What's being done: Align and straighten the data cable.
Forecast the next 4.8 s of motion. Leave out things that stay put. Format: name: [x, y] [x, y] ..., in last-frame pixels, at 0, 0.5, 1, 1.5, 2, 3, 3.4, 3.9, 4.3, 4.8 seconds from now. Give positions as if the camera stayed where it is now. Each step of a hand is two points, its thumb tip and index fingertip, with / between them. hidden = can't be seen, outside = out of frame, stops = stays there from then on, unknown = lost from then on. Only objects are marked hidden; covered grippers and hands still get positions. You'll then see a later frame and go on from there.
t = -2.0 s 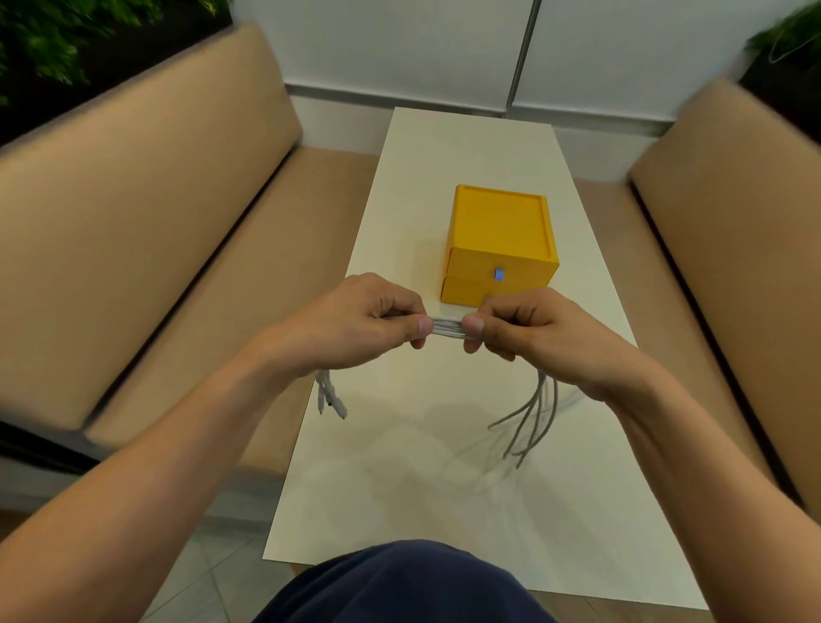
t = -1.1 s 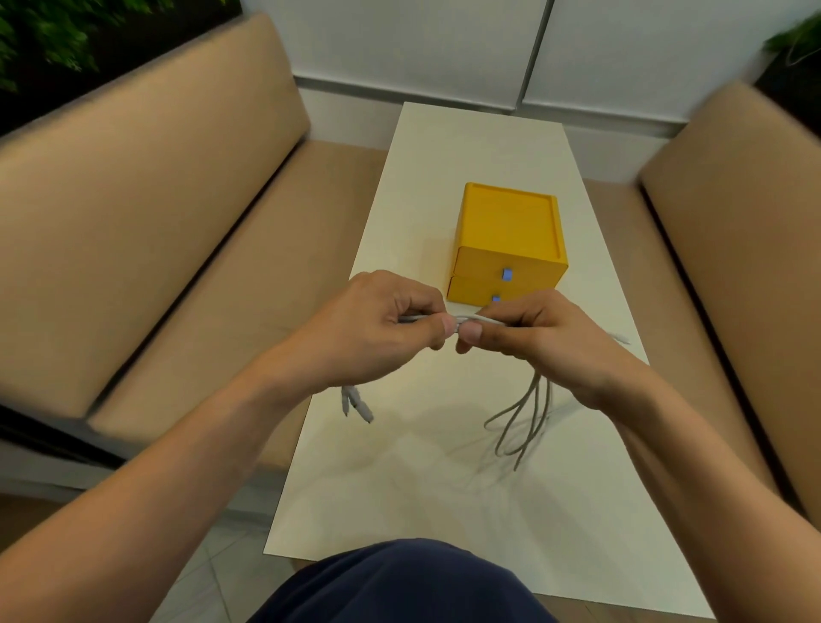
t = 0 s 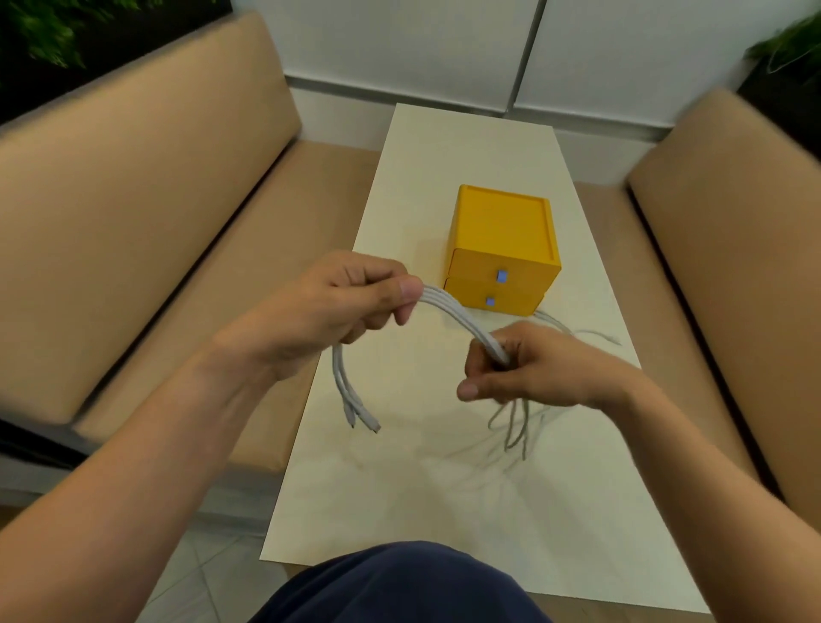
bundle of white data cables: [459, 312] [507, 291] [494, 353] [492, 357] [513, 341] [493, 325] [489, 353] [499, 350] [497, 346] [466, 335]
left hand: [420, 285]/[401, 325] [405, 303]/[382, 340] [440, 330]/[423, 366] [474, 346]/[454, 383] [474, 334]/[465, 374] [469, 326]/[472, 355] [480, 366]/[473, 409] [481, 368]/[465, 405] [495, 358]/[478, 400] [427, 332]/[403, 364]
right hand: [458, 392]/[474, 393] [619, 244]/[613, 262] [579, 439]/[536, 404] [506, 362]/[492, 382] [544, 298]/[538, 362] [519, 278]/[544, 314] [504, 299]/[524, 329] [512, 296]/[533, 325] [499, 286]/[523, 316] [492, 294]/[525, 335]

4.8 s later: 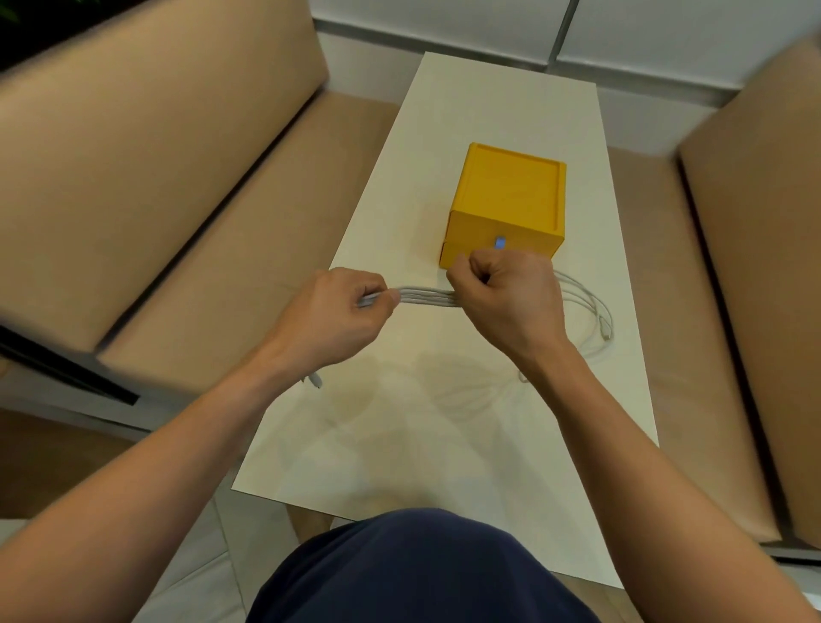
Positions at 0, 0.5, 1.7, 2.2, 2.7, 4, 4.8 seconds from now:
bundle of white data cables: [428, 297] [432, 295] [429, 298] [423, 298] [414, 285] [409, 301] [420, 289]
left hand: [391, 291]/[362, 321] [396, 284]/[368, 317] [416, 294]/[411, 325] [417, 292]/[400, 322] [390, 277]/[368, 306] [386, 289]/[365, 317] [384, 271]/[367, 300]
right hand: [461, 256]/[487, 301] [470, 289]/[461, 316] [443, 293]/[446, 321] [431, 295]/[424, 318] [440, 292]/[443, 300] [433, 302]/[450, 326] [458, 294]/[455, 303]

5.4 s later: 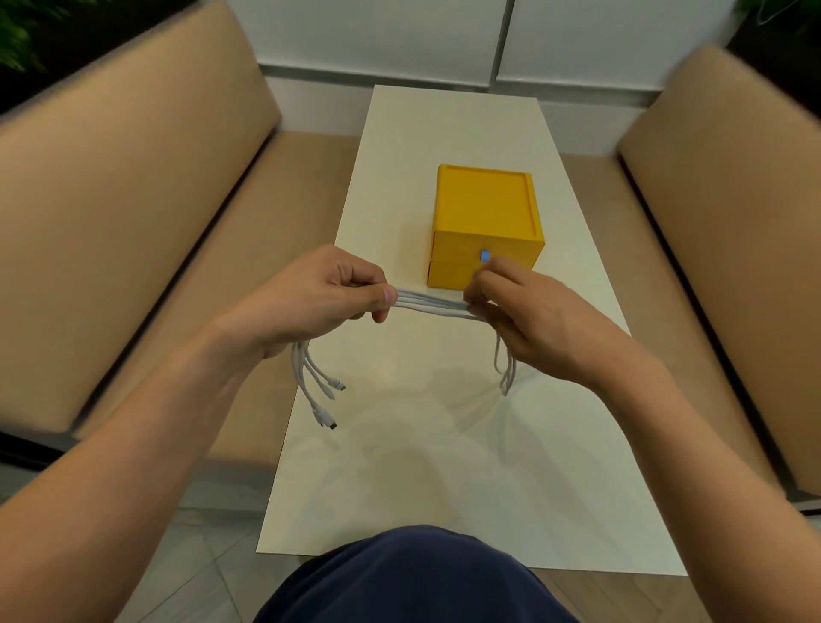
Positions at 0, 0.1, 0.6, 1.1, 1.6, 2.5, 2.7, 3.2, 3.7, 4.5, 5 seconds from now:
bundle of white data cables: [434, 304] [434, 299] [426, 302] [437, 302] [445, 311] [423, 286] [420, 290] [416, 288] [412, 293] [422, 290] [447, 280]
left hand: [398, 288]/[381, 322] [393, 283]/[377, 316] [399, 285]/[381, 316] [402, 288]/[388, 321] [415, 318]/[396, 350] [390, 278]/[377, 310] [380, 285]/[367, 313] [390, 280]/[383, 308] [381, 285]/[376, 316] [414, 281]/[415, 313] [452, 277]/[438, 307]
right hand: [478, 304]/[470, 302] [484, 303]/[471, 301] [465, 309]/[446, 317] [475, 287]/[474, 329] [496, 249]/[522, 297] [458, 266]/[467, 302] [460, 287]/[474, 319] [447, 280]/[460, 307] [445, 284]/[461, 309] [434, 278]/[450, 303] [454, 268]/[459, 300]

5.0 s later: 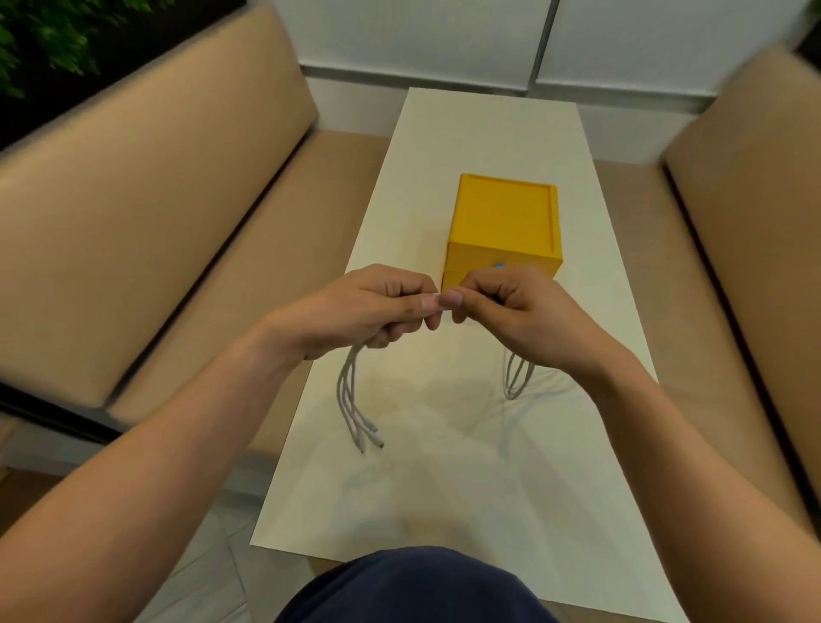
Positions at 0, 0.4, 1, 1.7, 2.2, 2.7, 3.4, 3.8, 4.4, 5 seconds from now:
bundle of white data cables: [440, 302] [452, 298] [455, 291] [451, 307] [450, 316] [475, 283] [431, 324] [423, 326] [438, 314] [439, 339]
left hand: [445, 300]/[430, 328] [424, 289]/[409, 321] [435, 292]/[418, 323] [424, 301]/[410, 331] [418, 302]/[400, 330] [375, 281]/[363, 315] [406, 317]/[389, 345] [403, 317]/[389, 346] [419, 310]/[405, 336] [408, 327]/[388, 358]
right hand: [446, 292]/[452, 322] [480, 314]/[461, 325] [479, 283]/[484, 306] [481, 311]/[489, 319] [481, 331]/[481, 324] [584, 328]/[577, 314] [427, 334]/[413, 311] [442, 337]/[436, 341] [462, 317]/[458, 327] [467, 337]/[474, 364]

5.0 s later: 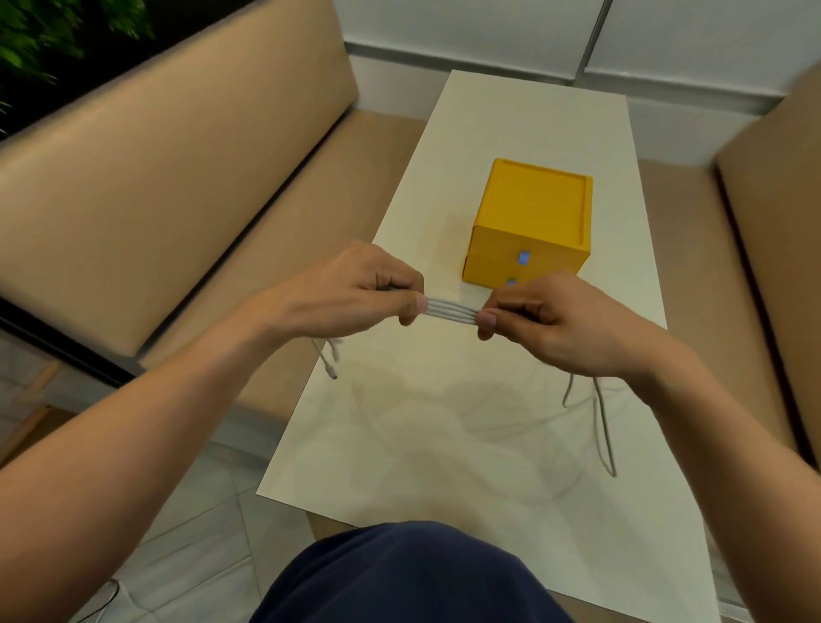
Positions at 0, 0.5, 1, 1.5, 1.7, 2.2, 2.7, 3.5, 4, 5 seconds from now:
bundle of white data cables: [452, 311] [447, 306] [441, 294] [463, 287] [473, 284] [483, 264] [483, 259] [482, 252] [504, 262] [483, 258]
left hand: [422, 296]/[400, 324] [423, 297]/[398, 325] [419, 284]/[396, 309] [462, 282]/[454, 305] [475, 283]/[455, 311] [458, 245]/[441, 273] [454, 249]/[437, 278] [463, 245]/[457, 276] [483, 249]/[470, 280] [464, 255]/[444, 283]
right hand: [480, 311]/[485, 339] [476, 303]/[494, 333] [460, 296]/[463, 314] [467, 289]/[466, 304] [473, 289]/[473, 292] [509, 281]/[493, 286] [514, 255]/[515, 290] [500, 249]/[505, 279] [511, 274]/[498, 281] [497, 254]/[507, 286]

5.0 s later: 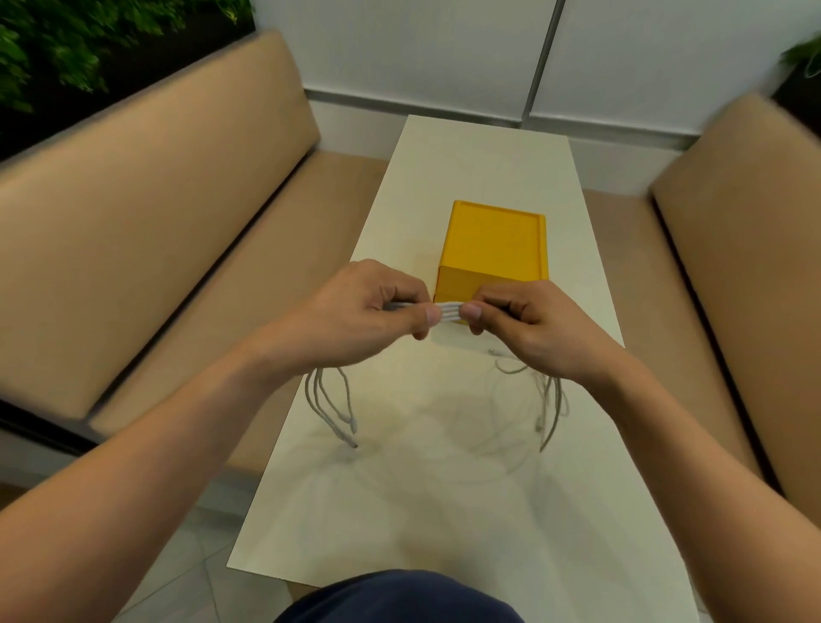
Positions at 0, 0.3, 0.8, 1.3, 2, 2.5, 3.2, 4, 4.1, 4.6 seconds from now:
left hand: [432, 309]/[414, 338] [424, 301]/[407, 333] [428, 306]/[435, 317] [431, 300]/[424, 326] [436, 298]/[426, 323] [435, 311]/[424, 342] [433, 306]/[404, 339] [441, 298]/[429, 324] stops
right hand: [463, 306]/[475, 335] [465, 306]/[477, 339] [449, 311]/[459, 341] [464, 326]/[456, 322] [482, 320]/[475, 336] [483, 304]/[495, 338] [470, 316]/[491, 351] [481, 323]/[478, 333] [476, 328]/[473, 340] [483, 307]/[490, 332]

